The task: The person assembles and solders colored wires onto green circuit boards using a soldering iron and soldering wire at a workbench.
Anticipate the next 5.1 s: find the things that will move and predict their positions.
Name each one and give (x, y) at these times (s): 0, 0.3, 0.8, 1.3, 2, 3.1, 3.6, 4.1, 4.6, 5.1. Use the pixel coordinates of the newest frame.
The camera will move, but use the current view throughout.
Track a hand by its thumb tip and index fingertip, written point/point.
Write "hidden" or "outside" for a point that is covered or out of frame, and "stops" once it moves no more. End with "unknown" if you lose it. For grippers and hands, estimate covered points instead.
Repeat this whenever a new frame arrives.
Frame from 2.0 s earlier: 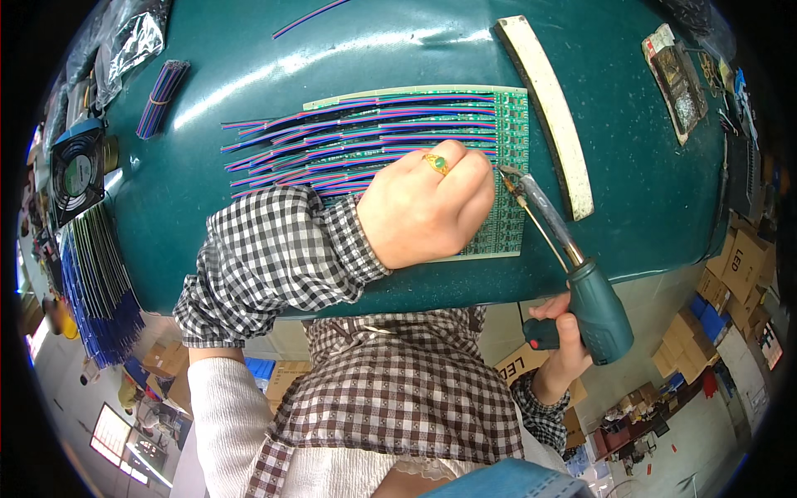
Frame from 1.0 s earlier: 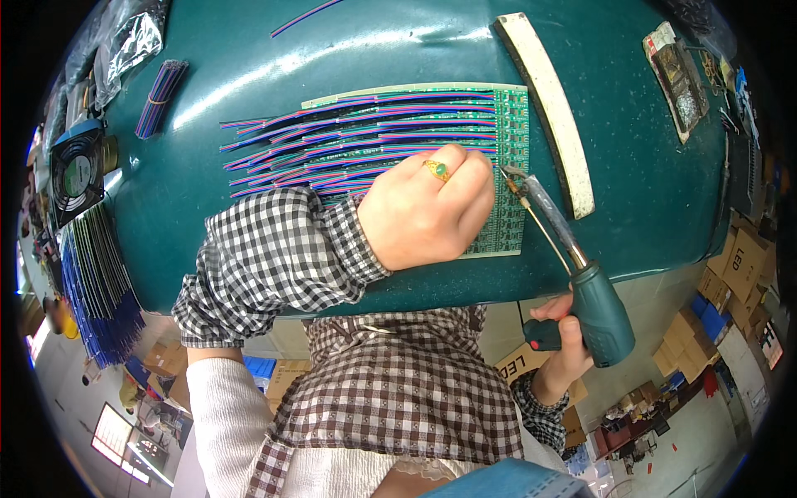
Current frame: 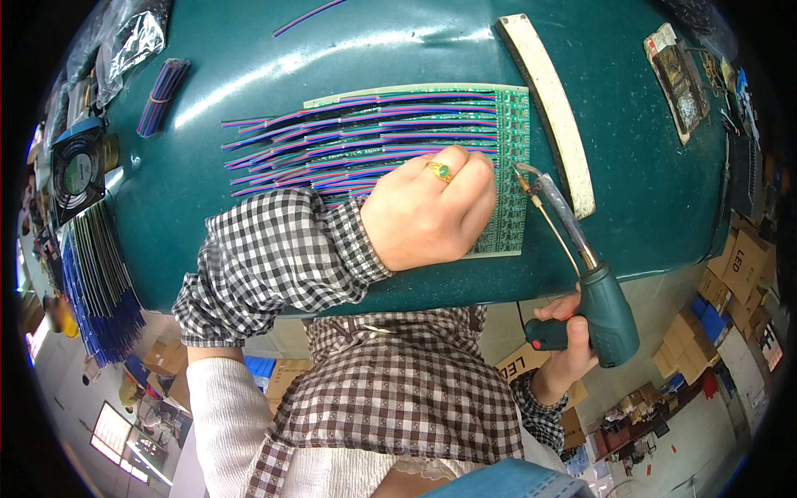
teal soldering gun: (599, 291) (623, 277) (635, 269) (628, 279) (628, 287) (588, 296) stops
multicolored ribbon wire: (314, 11) (314, 11) (353, 6) (317, 16) hidden hidden hidden hidden hidden hidden
right hand: (575, 320)/(581, 277) (610, 309)/(602, 265) (627, 291)/(613, 253) (622, 305)/(611, 265) (620, 312)/(607, 267) (565, 321)/(560, 294) (561, 317)/(555, 297) (564, 322)/(566, 287) (560, 319)/(562, 293) (560, 318)/(558, 296)

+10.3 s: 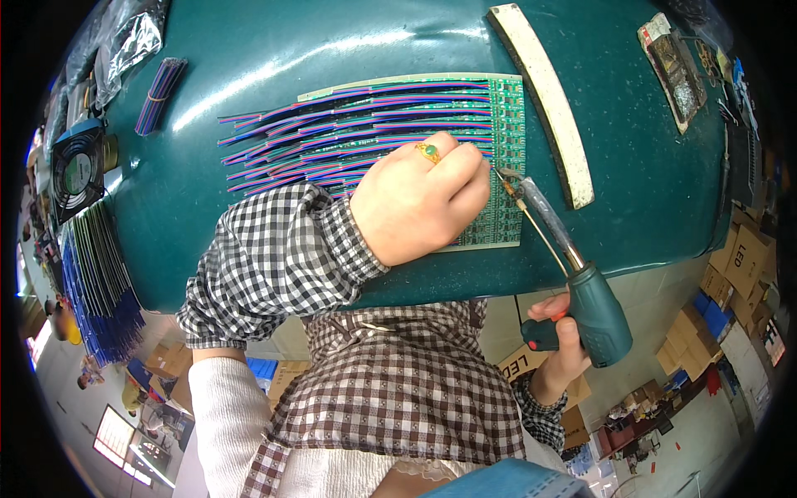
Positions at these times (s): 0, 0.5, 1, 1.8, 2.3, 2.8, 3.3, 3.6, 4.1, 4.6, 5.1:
teal soldering gun: (589, 291) (589, 292) (591, 293) (680, 222) (681, 207) (685, 212) (690, 208) (697, 193) (722, 213) stops
banded bundle of colored wires: (161, 96) (161, 96) (161, 96) (161, 96) (161, 96) (161, 96) (161, 96) (163, 107) (310, 128) (332, 120) (322, 110)
left hand: (456, 193)/(481, 164) (457, 191)/(481, 165) (457, 191)/(479, 167) (312, 237)/(334, 210) (453, 229)/(480, 189) (455, 247)/(490, 215) (204, 108)/(166, 73) (207, 96)/(190, 81) (350, 137)/(374, 73) (383, 107)/(392, 77) (372, 91)/(369, 63)
right hand: (553, 320)/(565, 293) (559, 320)/(563, 295) (565, 321)/(560, 297) (695, 225)/(675, 204) (698, 210)/(678, 184) (702, 216)/(682, 188) (702, 209)/(689, 185) (709, 189)/(679, 194) (413, 110)/(421, 67) (416, 104)/(418, 78) (434, 78)/(421, 73)

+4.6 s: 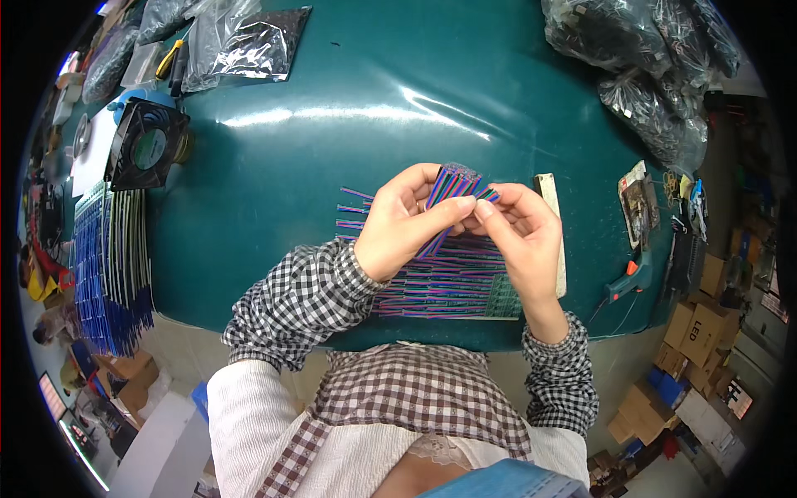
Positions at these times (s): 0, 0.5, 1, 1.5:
left hand: (465, 206)/(464, 185) (458, 193)/(453, 172) (458, 193)/(458, 176) (462, 205)/(449, 172)
right hand: (479, 207)/(479, 191) (490, 195)/(480, 188) (496, 192)/(481, 185) (478, 206)/(479, 187)

